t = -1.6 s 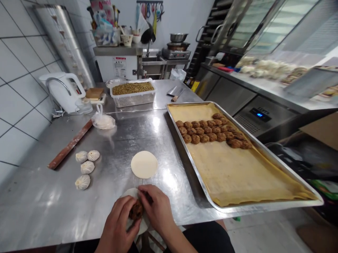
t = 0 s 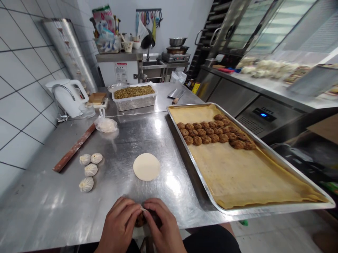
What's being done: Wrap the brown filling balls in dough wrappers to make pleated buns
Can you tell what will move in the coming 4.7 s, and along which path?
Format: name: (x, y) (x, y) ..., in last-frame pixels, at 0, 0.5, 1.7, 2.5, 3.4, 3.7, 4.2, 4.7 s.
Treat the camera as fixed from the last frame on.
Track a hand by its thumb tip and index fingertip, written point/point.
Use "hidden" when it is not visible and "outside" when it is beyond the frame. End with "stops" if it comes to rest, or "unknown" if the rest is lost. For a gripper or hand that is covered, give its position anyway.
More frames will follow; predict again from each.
round dough wrapper: (140, 230) (142, 229) (143, 227) (144, 229) (143, 219) (145, 224) (145, 220) (146, 219)
left hand: (137, 209)/(143, 209) (137, 211)/(143, 210) (139, 213)/(146, 210) (140, 216)/(148, 208) (140, 217)/(148, 209) (142, 217)/(148, 208) (142, 218)/(150, 210) (141, 217)/(148, 214)
right hand: (146, 209)/(141, 209) (147, 206)/(145, 213) (149, 209)/(144, 214) (149, 211)/(143, 213) (148, 219)/(142, 212) (149, 214)/(142, 214) (150, 218)/(145, 209) (152, 212)/(147, 213)

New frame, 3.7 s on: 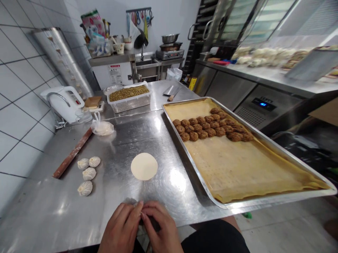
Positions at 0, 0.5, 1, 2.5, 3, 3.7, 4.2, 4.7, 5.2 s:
round dough wrapper: (141, 223) (142, 220) (143, 218) outside outside outside (164, 252) outside (160, 247)
left hand: (138, 216)/(144, 208) (138, 217)/(147, 209) (137, 217)/(144, 213) (145, 249)/(156, 252) outside/(164, 249) outside outside outside outside
right hand: (145, 213)/(139, 214) (147, 217)/(141, 209) (148, 211)/(145, 212) (152, 222)/(147, 238) (159, 225)/(150, 246) (161, 227)/(146, 235) (164, 225)/(150, 243) (164, 226)/(150, 243) (159, 224)/(152, 238)

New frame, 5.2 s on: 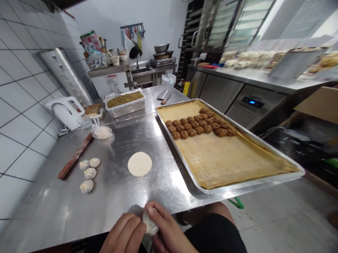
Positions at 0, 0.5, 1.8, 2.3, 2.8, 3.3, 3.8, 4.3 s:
round dough wrapper: (150, 223) (149, 224) (79, 176) stops
thin stack of round dough wrappers: (139, 164) (139, 164) (128, 183) (130, 203) (131, 203) (137, 207) (140, 208) (148, 183)
round dough wrapper: hidden hidden hidden (124, 202) (125, 202) (128, 204) (130, 210) (117, 194)
left hand: (138, 230)/(146, 226) (135, 228)/(139, 210) (69, 188)/(65, 181) (138, 212)/(137, 211) (136, 212)/(138, 216) (133, 208)/(134, 214) (126, 200)/(131, 198) (106, 193)/(110, 192)
right hand: (148, 204)/(144, 218) (147, 197)/(135, 212) (133, 177)/(135, 175) (141, 205)/(136, 201) (135, 209)/(136, 208) (137, 206)/(138, 206) (142, 200)/(140, 194) (155, 175)/(151, 173)

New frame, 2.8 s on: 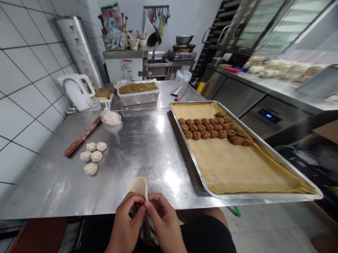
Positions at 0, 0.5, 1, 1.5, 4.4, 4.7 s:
thin stack of round dough wrappers: (140, 193) (145, 198) (148, 200) (157, 176) hidden (160, 158)
round dough wrapper: (135, 191) (137, 193) (138, 199) (125, 181) hidden hidden
brown filling ball: (236, 141) (236, 141) (236, 141) (236, 141) (243, 150) (242, 152)
left hand: (146, 203)/(146, 207) (142, 198)/(141, 204) (136, 189)/(139, 188) (116, 179)/(118, 178) (272, 160)/(256, 147) (261, 160)/(265, 148)
right hand: (147, 201)/(146, 199) (148, 198)/(147, 197) (153, 193)/(150, 186) (168, 170)/(162, 168) unknown

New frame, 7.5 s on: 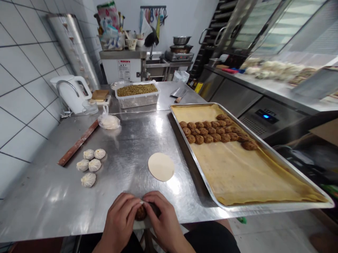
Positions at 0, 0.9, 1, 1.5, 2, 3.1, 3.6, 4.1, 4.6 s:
round dough wrapper: (139, 223) (143, 223) (143, 225) (143, 226) (144, 221) (144, 223) (145, 217) (146, 219) (147, 223)
left hand: (136, 205)/(142, 203) (138, 206)/(145, 205) (139, 207)/(146, 199) (140, 209)/(147, 202) (140, 209)/(146, 209) (141, 211)/(148, 204) (140, 212)/(147, 210) (141, 211)/(147, 210) (143, 212)/(150, 205)
right hand: (146, 200)/(141, 202) (148, 203)/(144, 208) (148, 205)/(142, 207) (148, 209)/(141, 205) (150, 208)/(144, 207) (149, 213)/(142, 208) (149, 211)/(144, 209) (151, 206)/(146, 210) (151, 211)/(145, 209)

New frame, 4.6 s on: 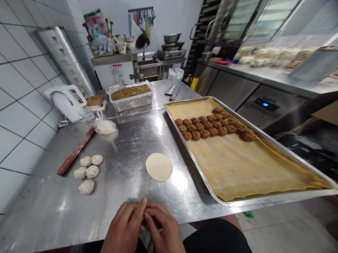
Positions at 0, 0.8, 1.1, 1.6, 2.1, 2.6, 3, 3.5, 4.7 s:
round dough wrapper: (144, 226) (146, 226) (145, 217) (147, 227) (150, 234) outside outside outside (167, 250)
left hand: (139, 215)/(146, 208) (141, 216)/(148, 208) (140, 215)/(148, 211) (142, 217)/(149, 208) (144, 225)/(151, 221) (154, 251)/(166, 249) outside/(171, 250) outside/(171, 250) outside/(163, 251)
right hand: (148, 213)/(142, 212) (149, 215)/(143, 213) (150, 210)/(146, 215) (149, 213)/(144, 216) (152, 205)/(141, 213) (159, 219)/(149, 234) (166, 219)/(153, 234) (164, 223)/(151, 236) (166, 221)/(147, 231)

